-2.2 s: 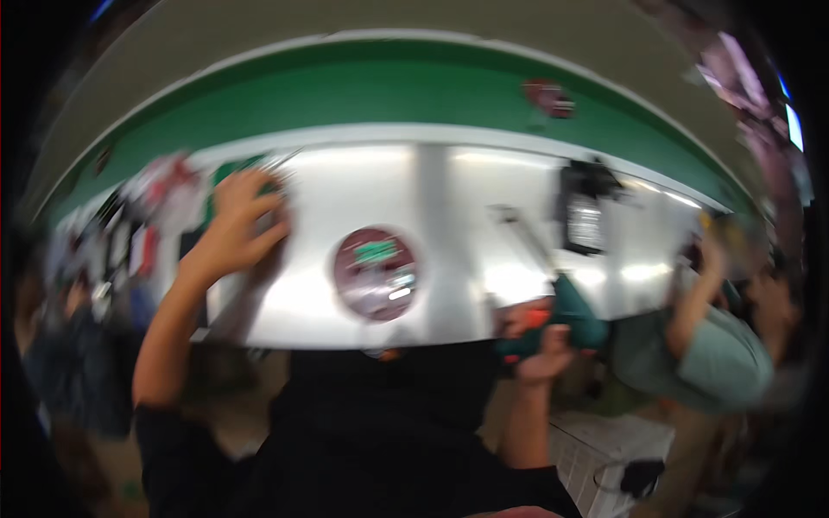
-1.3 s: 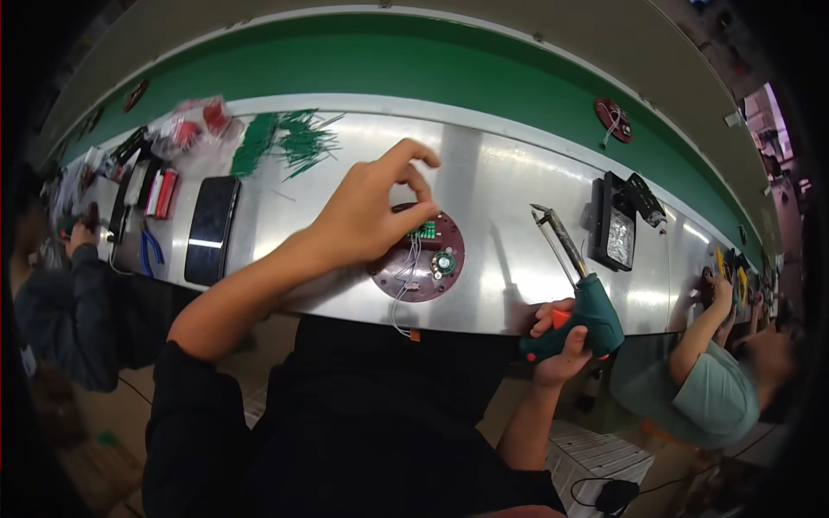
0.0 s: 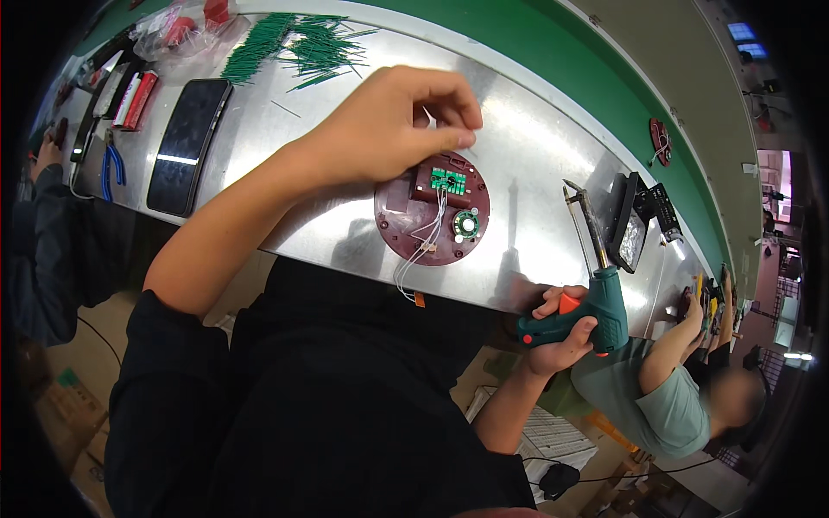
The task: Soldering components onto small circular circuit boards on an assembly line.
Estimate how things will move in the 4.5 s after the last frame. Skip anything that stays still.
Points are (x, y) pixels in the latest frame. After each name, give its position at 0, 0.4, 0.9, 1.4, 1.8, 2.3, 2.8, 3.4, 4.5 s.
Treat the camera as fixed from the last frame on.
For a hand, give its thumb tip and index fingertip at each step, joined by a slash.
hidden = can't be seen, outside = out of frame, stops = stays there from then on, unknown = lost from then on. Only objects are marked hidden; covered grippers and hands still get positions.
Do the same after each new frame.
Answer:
teal soldering gun: (602, 304) (556, 302) (538, 294) (536, 299) (535, 296) (534, 296) (535, 297) (531, 298) (541, 299)
thin green-sleeved wire component: (474, 142) (461, 162) (459, 160) hidden hidden hidden hidden hidden (434, 134)
left hand: (464, 143)/(469, 129) (459, 160)/(461, 145) (454, 153)/(458, 140) (459, 155)/(462, 143) (456, 154)/(459, 144) (449, 156)/(453, 145) (447, 156)/(453, 147) (444, 154)/(452, 146) (417, 143)/(431, 125)
right hand: (594, 320)/(572, 287) (540, 328)/(525, 285) (514, 321)/(513, 275) (515, 325)/(511, 277) (511, 321)/(510, 277) (511, 320)/(503, 286) (515, 325)/(508, 278) (506, 321)/(505, 278) (517, 320)/(510, 282)

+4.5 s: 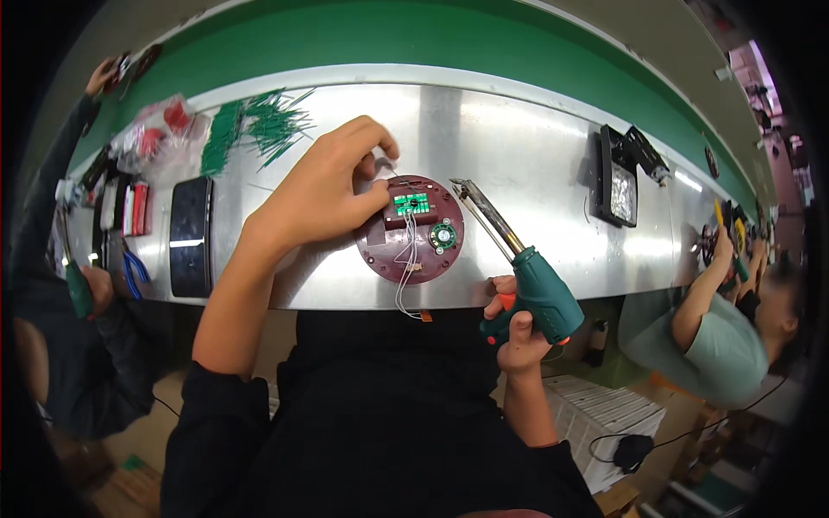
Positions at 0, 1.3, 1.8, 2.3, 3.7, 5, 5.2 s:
left hand: (380, 184)/(387, 163) (427, 207)/(416, 205) (424, 210)/(412, 206) (424, 209)/(412, 205) (418, 202)/(410, 198) (423, 206)/(419, 198) (423, 207)/(421, 197)
right hand: (520, 314)/(508, 280) (525, 319)/(518, 282) (507, 304)/(507, 288) (503, 306)/(504, 291) unknown

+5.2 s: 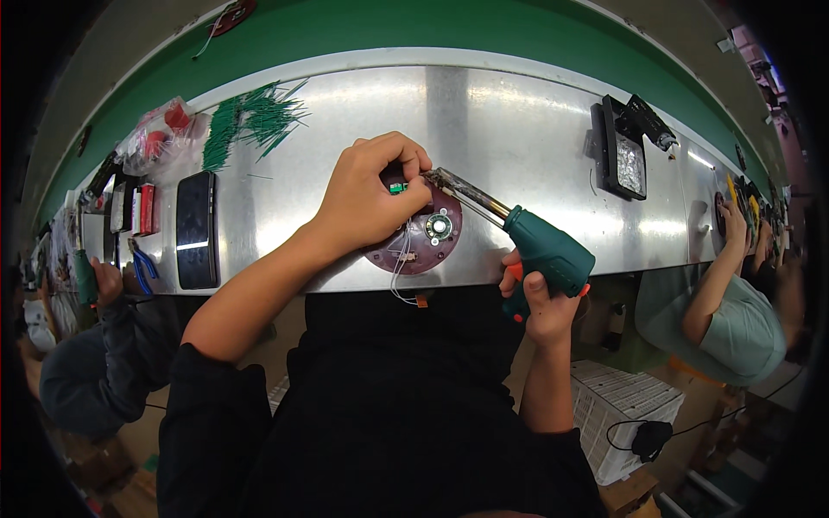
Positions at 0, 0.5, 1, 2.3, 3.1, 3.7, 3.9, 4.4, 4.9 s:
teal soldering gun: (543, 246) (554, 246) (553, 244) (660, 264) (612, 217) (608, 220) (607, 219) stops
round maroon plate with circuit board: (411, 224) (411, 225) (410, 223) (412, 222) (406, 221) (407, 170) (441, 18) (576, 13) (576, 13)
round maroon plate with circuit board: (233, 16) (233, 16) (233, 16) (233, 16) (233, 16) (233, 16) (233, 16) outside outside
left hand: (417, 186)/(414, 177) (417, 187)/(414, 177) (415, 184)/(412, 175) (424, 187)/(416, 177) (415, 187)/(407, 177) (402, 206)/(418, 94) (428, 2)/outside (380, 8)/outside outside
right hand: (531, 276)/(514, 247) (543, 278)/(520, 249) (542, 275)/(520, 246) (642, 265)/(624, 241) (602, 230)/(569, 210) (593, 230)/(566, 214) (589, 228)/(566, 213) stops

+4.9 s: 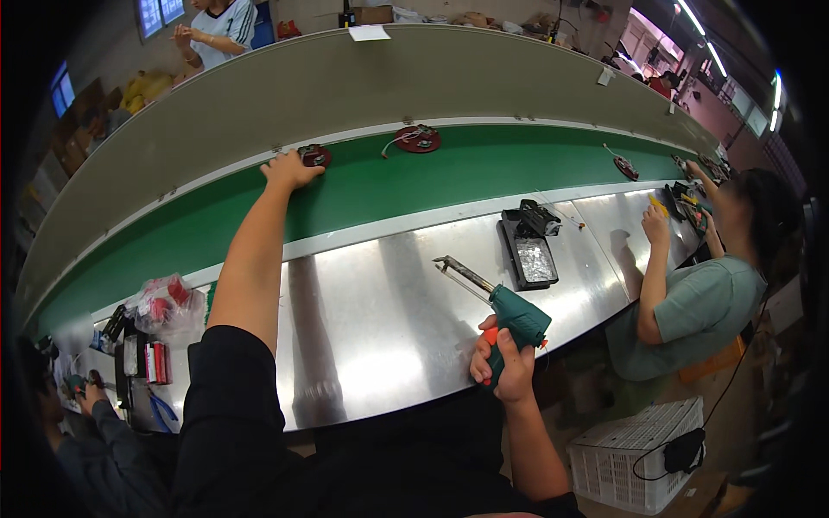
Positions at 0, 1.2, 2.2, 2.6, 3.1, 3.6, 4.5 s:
teal soldering gun: (516, 313) (520, 307) (505, 306) (513, 313) (526, 316) (521, 320) (493, 381)
round maroon plate with circuit board: (311, 158) (355, 370) (358, 369) (358, 369) (358, 369) (355, 367) (364, 365)
thin green-sleeved wire component: hidden hidden hidden (353, 306) (336, 284) (354, 338) hidden
left hand: (321, 170)/(293, 156) (352, 419)/(345, 389) (266, 336)/(265, 330) (350, 313)/(344, 308) (336, 286)/(333, 278) (349, 339)/(349, 327) (357, 347)/(362, 332)
right hand: (502, 328)/(485, 325) (510, 323)/(490, 320) (489, 326)/(473, 321) (496, 331)/(480, 321) (514, 332)/(495, 319) (525, 347)/(490, 329) (485, 408)/(464, 393)

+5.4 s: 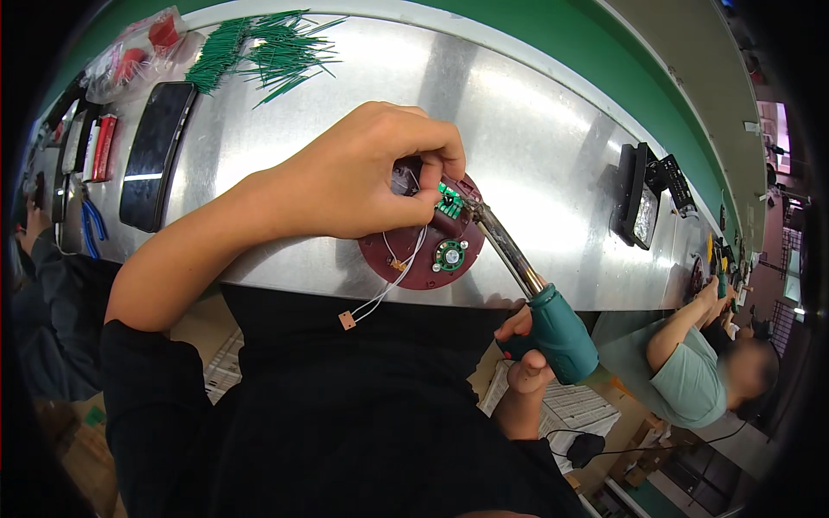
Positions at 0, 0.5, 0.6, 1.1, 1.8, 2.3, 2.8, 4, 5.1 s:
teal soldering gun: (557, 328) (602, 315) (607, 307) (619, 296) (619, 296) (612, 303) (595, 329) (561, 321) (620, 271)
round maroon plate with circuit board: (421, 225) (421, 225) (421, 225) (422, 224) (429, 226) (436, 230) stops
left hand: (425, 193)/(445, 177) (430, 196)/(439, 175) (430, 196)/(439, 175) (427, 196)/(424, 178) (448, 173)/(439, 167) (467, 208)/(463, 197) (457, 211)/(446, 201) (453, 205)/(444, 196) (452, 205)/(444, 192)
right hand: (537, 354)/(508, 314) (595, 354)/(556, 290) (597, 347)/(560, 283) (616, 335)/(577, 274) (616, 333)/(577, 273) (605, 342)/(569, 276) (582, 370)/(556, 296) (542, 355)/(526, 299) (603, 288)/(584, 253)

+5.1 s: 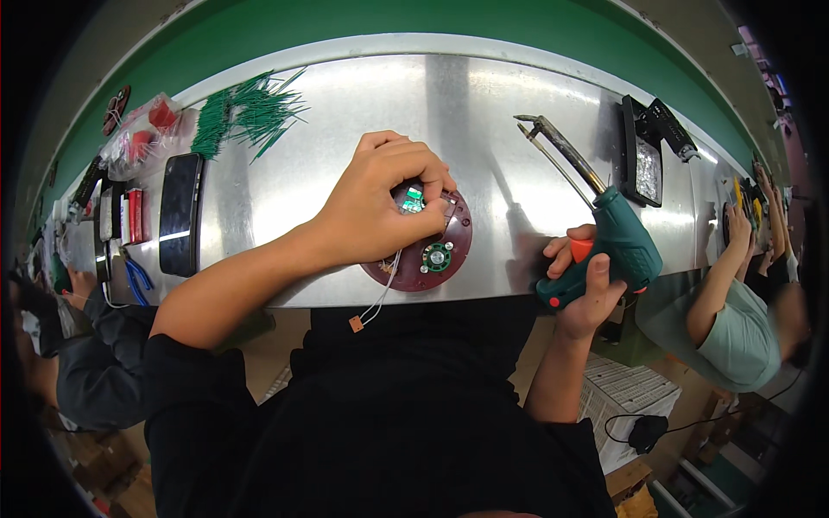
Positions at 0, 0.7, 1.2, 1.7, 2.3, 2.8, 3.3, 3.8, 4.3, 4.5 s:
teal soldering gun: (622, 234) (624, 238) (629, 247) (629, 257) (624, 256) (621, 257) (623, 261) (620, 268) stops
round maroon plate with circuit board: (416, 234) (454, 62) (576, 18) (576, 18) hidden hidden hidden hidden hidden hidden
left hand: (437, 209)/(425, 199) (391, 31)/(388, 41) (564, 243)/(550, 223) (562, 253)/(517, 244) (566, 257)/(520, 245) (566, 266)/(516, 245) (566, 274)/(515, 246) (564, 280)/(515, 248) (558, 290)/(514, 254) (563, 291)/(517, 257)
right hand: (605, 256)/(582, 225) (601, 250)/(581, 231) (596, 254)/(593, 227) (578, 262)/(588, 231) (575, 263)/(585, 231) (573, 274)/(583, 230) (573, 280)/(581, 235) (569, 285)/(578, 238) (547, 293)/(573, 238) (563, 300)/(568, 242)

